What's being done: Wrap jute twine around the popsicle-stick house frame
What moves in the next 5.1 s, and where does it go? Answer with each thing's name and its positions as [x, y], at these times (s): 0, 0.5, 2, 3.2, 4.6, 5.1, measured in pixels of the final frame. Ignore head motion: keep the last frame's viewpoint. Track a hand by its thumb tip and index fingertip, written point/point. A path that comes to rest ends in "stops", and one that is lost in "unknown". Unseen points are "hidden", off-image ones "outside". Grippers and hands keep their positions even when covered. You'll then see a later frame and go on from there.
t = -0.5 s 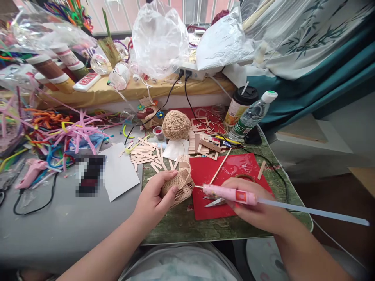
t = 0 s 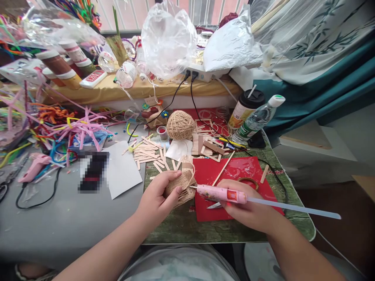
left hand: [177, 188]/[180, 175] [178, 188]/[180, 175] [177, 188]/[180, 175] [188, 203]/[181, 175] [180, 195]/[178, 174] [175, 200]/[171, 175]

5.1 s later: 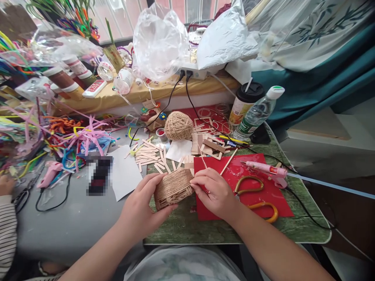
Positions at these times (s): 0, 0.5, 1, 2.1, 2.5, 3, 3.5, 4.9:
twine-wrapped popsicle-stick house frame: [174, 189] [180, 189] [181, 188] [181, 185] [181, 186] [184, 183] [177, 190] [177, 190]
left hand: [171, 202]/[166, 177] [180, 206]/[172, 181] [184, 199]/[180, 176] [184, 197]/[181, 175] [184, 199]/[175, 173] [188, 196]/[180, 169] [171, 201]/[167, 177] [178, 196]/[173, 173]
right hand: [196, 185]/[191, 185] [193, 187]/[188, 188] [193, 192]/[185, 188] [198, 184]/[192, 183] [200, 182]/[194, 181] [196, 184]/[187, 181] [195, 183]/[191, 184] [193, 188]/[185, 187]

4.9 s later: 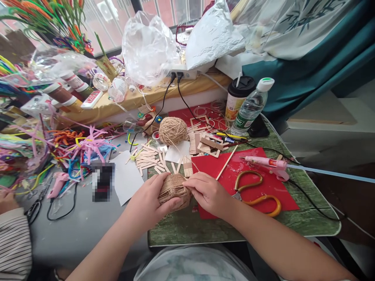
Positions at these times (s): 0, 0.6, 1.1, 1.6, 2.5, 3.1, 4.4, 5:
left hand: [176, 197]/[170, 175] [175, 197]/[166, 175] [180, 201]/[177, 174] [178, 201]/[172, 177] [178, 202]/[173, 179] [174, 203]/[165, 181] [176, 205]/[170, 179] [172, 207]/[163, 184]
right hand: [190, 187]/[181, 187] [195, 185]/[187, 184] [188, 191]/[179, 191] [196, 183]/[187, 182] [190, 186]/[182, 186] [190, 185]/[184, 186] [187, 190]/[182, 192] [190, 187]/[189, 189]

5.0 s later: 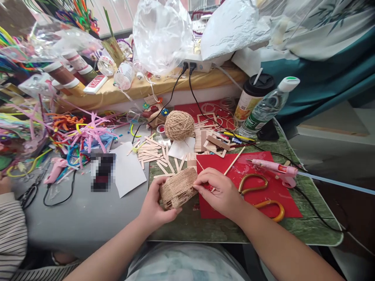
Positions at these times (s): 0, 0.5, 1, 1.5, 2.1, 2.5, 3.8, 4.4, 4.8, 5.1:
twine-wrapped popsicle-stick house frame: [178, 189] [182, 187] [175, 187] [171, 192] [177, 187] [176, 185] [175, 187] [182, 188] [185, 186] [180, 188]
left hand: [176, 205]/[167, 180] [186, 206]/[179, 170] [175, 197]/[170, 172] [166, 203]/[162, 178] [175, 200]/[166, 176] [178, 198]/[168, 168] [177, 197]/[172, 171] [182, 203]/[173, 177] [192, 197]/[186, 170] [179, 198]/[174, 174]

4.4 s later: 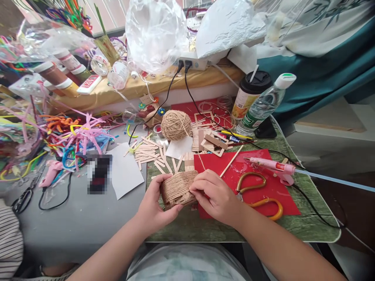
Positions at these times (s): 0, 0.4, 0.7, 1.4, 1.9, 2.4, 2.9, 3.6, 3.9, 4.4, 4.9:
twine-wrapped popsicle-stick house frame: [179, 189] [182, 187] [177, 189] [171, 190] [173, 186] [172, 193] [171, 194] [174, 192] stops
left hand: [179, 204]/[170, 178] [189, 197]/[183, 171] [176, 199]/[171, 175] [164, 195]/[160, 177] [161, 197]/[156, 178] [175, 208]/[174, 177] [170, 210]/[167, 180] [173, 208]/[164, 179] [175, 210]/[169, 175] [183, 201]/[183, 174] [166, 192]/[176, 180]
right hand: [195, 190]/[190, 193] [197, 189]/[192, 189] [198, 187]/[193, 189] [193, 185]/[191, 189] [195, 181]/[194, 186] [189, 194]/[185, 196] [193, 190]/[189, 193] [194, 186]/[193, 188] [191, 188]/[189, 191] stops

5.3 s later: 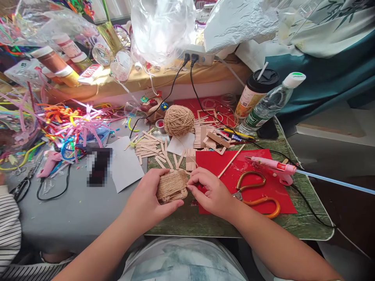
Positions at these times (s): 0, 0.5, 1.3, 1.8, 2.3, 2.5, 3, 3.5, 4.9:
twine-wrapped popsicle-stick house frame: [172, 186] [170, 187] [176, 184] [178, 186] [175, 187] [173, 185] [176, 188] [182, 189] [174, 193]
ball of jute twine: [179, 121] [179, 121] [179, 121] [179, 121] [179, 121] [179, 121] [179, 121] [179, 121] [180, 113]
left hand: [179, 200]/[170, 173] [173, 199]/[169, 174] [175, 202]/[165, 174] [178, 199]/[173, 173] [174, 199]/[168, 174] [172, 198]/[165, 174] [174, 201]/[163, 178] [183, 201]/[186, 170] [176, 205]/[179, 185]
right hand: [191, 186]/[189, 189] [190, 187]/[190, 189] [196, 186]/[194, 187] [194, 189]/[188, 189] [197, 187]/[191, 187] [198, 187]/[191, 186] [197, 186]/[190, 185] [194, 189]/[184, 187] [184, 114]/[192, 102]

